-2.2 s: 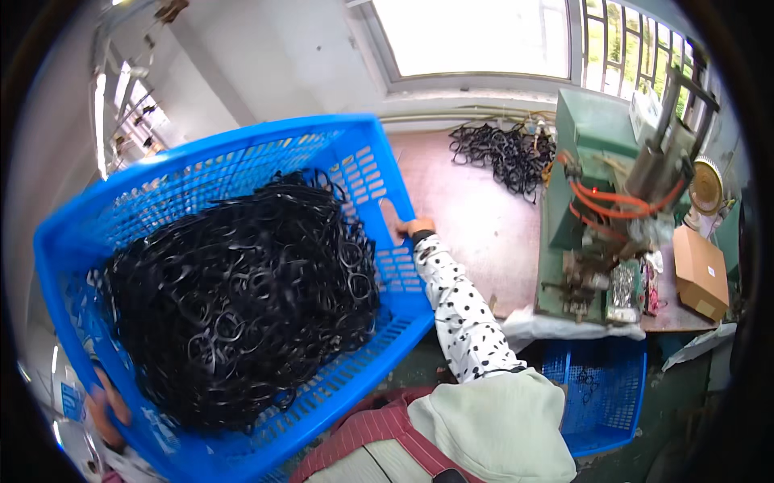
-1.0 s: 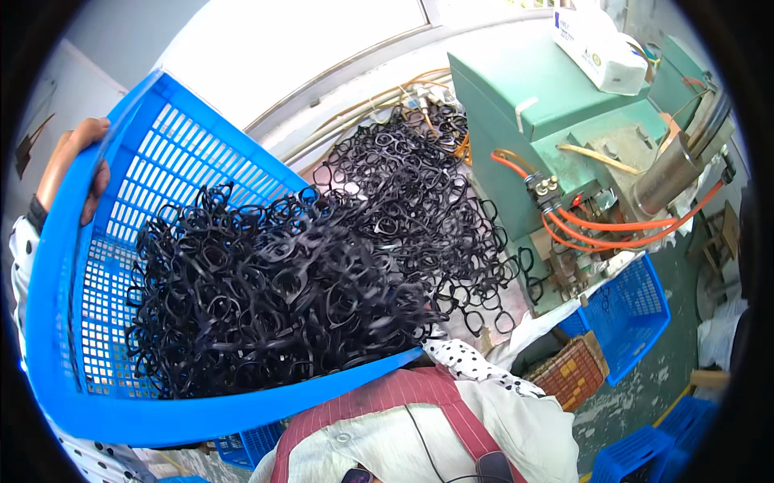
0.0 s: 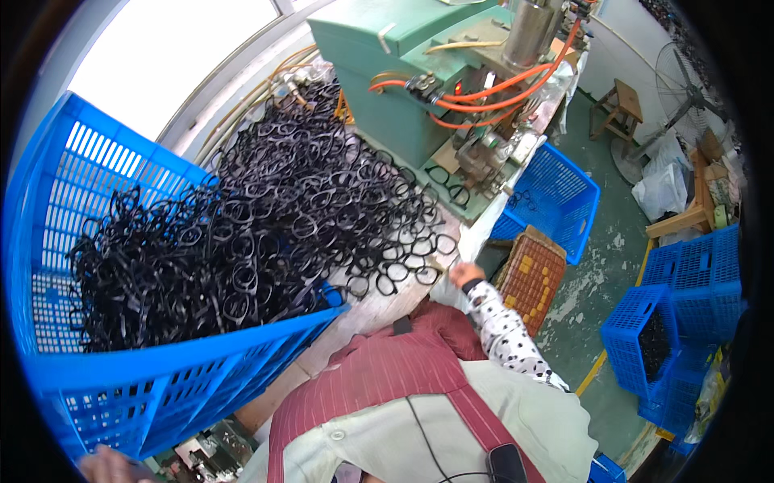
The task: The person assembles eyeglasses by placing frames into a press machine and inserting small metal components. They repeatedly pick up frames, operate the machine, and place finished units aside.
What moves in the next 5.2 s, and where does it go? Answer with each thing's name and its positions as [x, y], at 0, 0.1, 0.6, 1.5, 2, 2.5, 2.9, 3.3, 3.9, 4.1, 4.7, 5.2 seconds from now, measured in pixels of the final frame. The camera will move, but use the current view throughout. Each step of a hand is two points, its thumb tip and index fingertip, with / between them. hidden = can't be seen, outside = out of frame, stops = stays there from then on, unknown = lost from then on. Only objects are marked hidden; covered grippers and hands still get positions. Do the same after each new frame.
large blue plastic crate: [151, 290] [163, 243] [204, 185] [303, 248] stops
white plastic sheet: [474, 242] [470, 264] [468, 276] [515, 241] [469, 246] [494, 254] [503, 269] [457, 256] [496, 235] stops
pink bottle: hidden hidden hidden hidden hidden [473, 79] [473, 79] [473, 79] [451, 81] [477, 56] [503, 61] [501, 63]
left hand: outside/[151, 459] [180, 444]/[165, 425] [317, 371]/[316, 360] [404, 341]/[402, 329] [413, 299]/[408, 298] [442, 291]/[435, 279] [482, 309]/[458, 293] [429, 335]/[404, 336] [491, 287]/[483, 274] [507, 268]/[501, 258] [516, 249]/[506, 247] [518, 269]/[520, 264]
right hand: [449, 273]/[452, 272] [455, 292]/[463, 292] [458, 301]/[458, 297] [497, 252]/[504, 244] [471, 237]/[469, 239] [430, 259]/[428, 252] [456, 287]/[447, 281] [528, 151]/[514, 146] [456, 88]/[448, 75] [476, 69]/[475, 52] [496, 86]/[493, 76] [484, 110]/[476, 108]

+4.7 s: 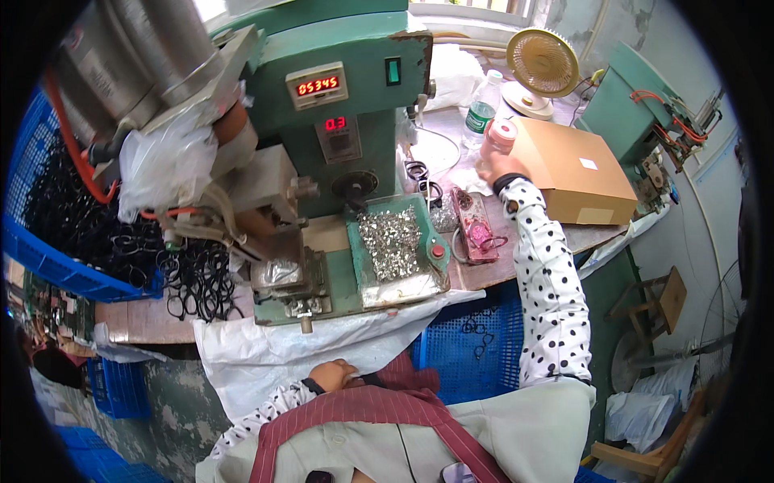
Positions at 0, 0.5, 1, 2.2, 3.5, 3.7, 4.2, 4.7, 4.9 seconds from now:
clear bag of metal hinges: [443, 215] hidden hidden [441, 325] [332, 392] [333, 389] [340, 386] [349, 374] [357, 374]
nearly empty blue plastic crate: [472, 344] [472, 344] [472, 344] [472, 344] [496, 357] [491, 355] [477, 353] [483, 346] [483, 346]
left hand: [357, 382]/[354, 372] [325, 403]/[332, 400] [329, 395]/[338, 387] [343, 401]/[348, 399] [316, 389]/[326, 381] [319, 387]/[329, 380] [325, 387]/[334, 379] [336, 380]/[338, 366] [346, 381]/[347, 361]
right hand: [475, 179]/[483, 164] [442, 203]/[437, 195] [465, 172]/[469, 163] [444, 341]/[461, 312] [411, 333]/[413, 331] [401, 335]/[404, 334] [389, 358]/[394, 354] [453, 357]/[454, 354] [434, 352]/[435, 329]

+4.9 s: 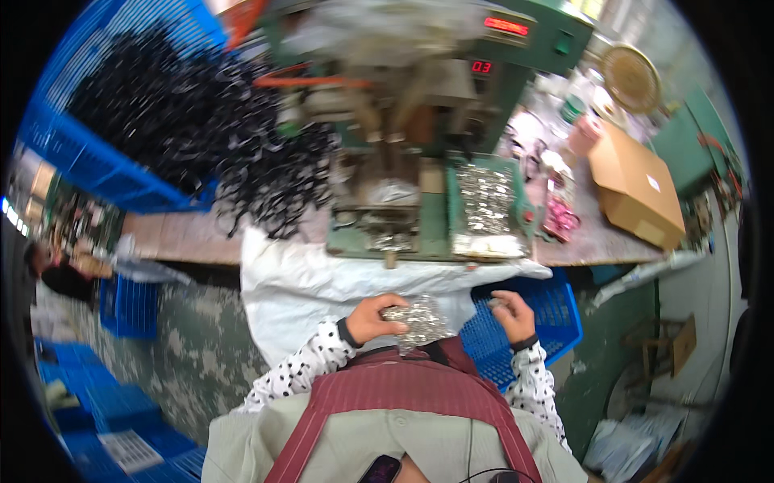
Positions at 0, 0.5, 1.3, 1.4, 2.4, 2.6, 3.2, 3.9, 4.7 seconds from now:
white plastic sheet: [345, 290] [345, 290] [352, 297] [374, 288] [383, 301] stops
clear bag of metal hinges: [418, 324] [366, 363] [393, 329] [400, 324] [530, 252] [480, 193] [449, 186] stops
black eyeglass frame: hidden hidden hidden hidden hidden hidden hidden [284, 222] [410, 253]
left hand: [404, 329]/[408, 309] [284, 293]/[233, 266] [292, 289]/[285, 286] [298, 268]/[286, 270] [375, 300]/[376, 289] [356, 297]/[356, 285] [301, 193]/[294, 182] [274, 192]/[301, 188] [388, 229]/[407, 233]
right hand: [489, 317]/[493, 295] [405, 349]/[402, 315] [407, 320]/[414, 296] [408, 317]/[417, 300] [503, 263]/[524, 243] [485, 221]/[495, 195] [492, 228]/[506, 217] [503, 208]/[505, 205] [502, 208]/[504, 203]

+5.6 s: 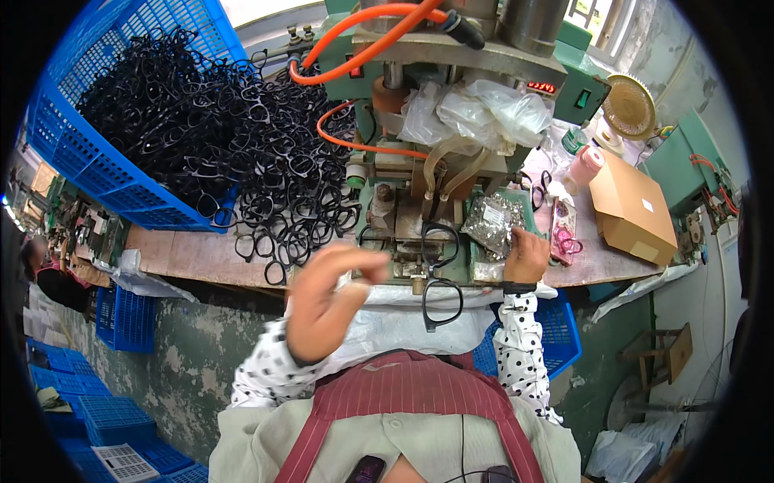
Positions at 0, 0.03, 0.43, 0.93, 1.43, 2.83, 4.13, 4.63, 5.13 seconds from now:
clear bag of metal hinges: [492, 222] [492, 222] [492, 222] [492, 222] [492, 222] [506, 229] [513, 255] [497, 248] [511, 255]
black eyeglass frame: [440, 275] [440, 275] [440, 275] [441, 278] [442, 280] [544, 302] [535, 227] hidden hidden
left hand: [376, 293]/[384, 268] [349, 315]/[361, 287] outside [418, 261]/[424, 258] [432, 267]/[436, 272] [503, 225]/[488, 182] [509, 273]/[509, 235] [499, 268]/[494, 226] [499, 230]/[510, 233]
right hand: [516, 237]/[517, 231] [516, 238]/[517, 232] [487, 231]/[485, 222] [455, 231]/[456, 218] [433, 217]/[459, 184] [529, 301]/[523, 287] [541, 225]/[541, 218] [564, 278]/[566, 266] [483, 286]/[526, 234]

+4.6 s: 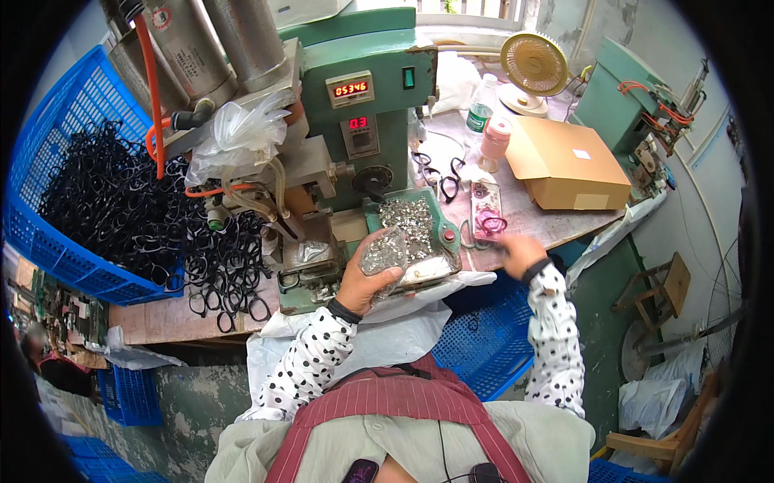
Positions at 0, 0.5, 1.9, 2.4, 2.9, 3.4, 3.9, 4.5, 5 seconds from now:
clear bag of metal hinges: [385, 252] [407, 254] [406, 221] [410, 218] [413, 197] [415, 198] [416, 199] [404, 204] [404, 204]
left hand: [398, 271]/[389, 231] [395, 234]/[413, 232] [397, 229]/[393, 217] [407, 226]/[393, 208] [425, 268]/[400, 218] [400, 246]/[380, 212] [337, 345]/[340, 330] [321, 347]/[323, 335] [259, 335]/[254, 325]
right hand: [499, 257]/[499, 244] [395, 291]/[421, 229] [433, 201]/[416, 190] [419, 204]/[407, 200] [439, 206]/[437, 195] [423, 220]/[427, 215] [440, 196]/[424, 167] [427, 187]/[414, 180] [432, 236]/[441, 211]

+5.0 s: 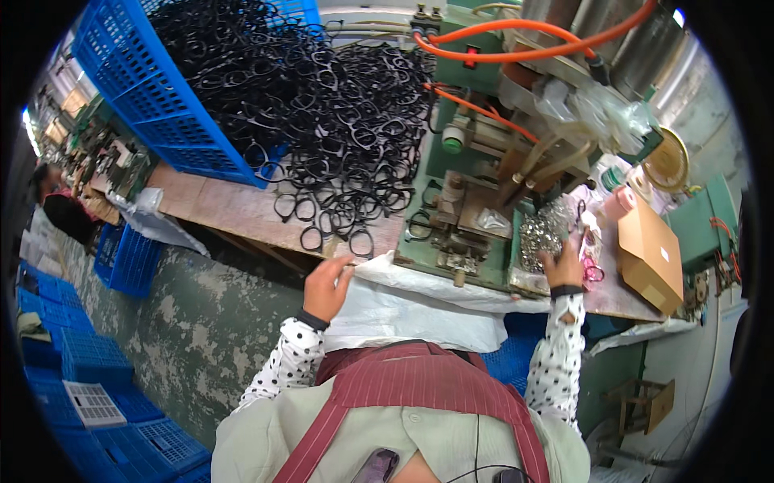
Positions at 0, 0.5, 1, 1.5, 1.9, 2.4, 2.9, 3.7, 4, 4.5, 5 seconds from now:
black eyeglass frame: hidden hidden [378, 183] [487, 271] [489, 270] [491, 271] [491, 271] [493, 269] [494, 264] [527, 270] [546, 273]
black eyeglass frame: hidden hidden hidden hidden hidden hidden [377, 181] [457, 238] [482, 280] [463, 250] [445, 223]
left hand: [351, 271]/[350, 258] [373, 201]/[364, 190] [378, 177]/[374, 163] [479, 279]/[506, 270] [477, 276]/[508, 268] [426, 231]/[429, 217] [377, 171]/[381, 176] [458, 241]/[475, 227] [474, 281]/[501, 272] [489, 283]/[508, 271] [456, 262]/[457, 234]
right hand: [544, 255]/[559, 238] [546, 244]/[548, 242] [551, 247]/[552, 242] [544, 250]/[547, 247] [546, 250]/[550, 246] [548, 252]/[549, 246] [529, 235]/[530, 226] [493, 224]/[519, 203] [499, 217]/[530, 197] [539, 254]/[546, 245] [561, 252]/[575, 240]

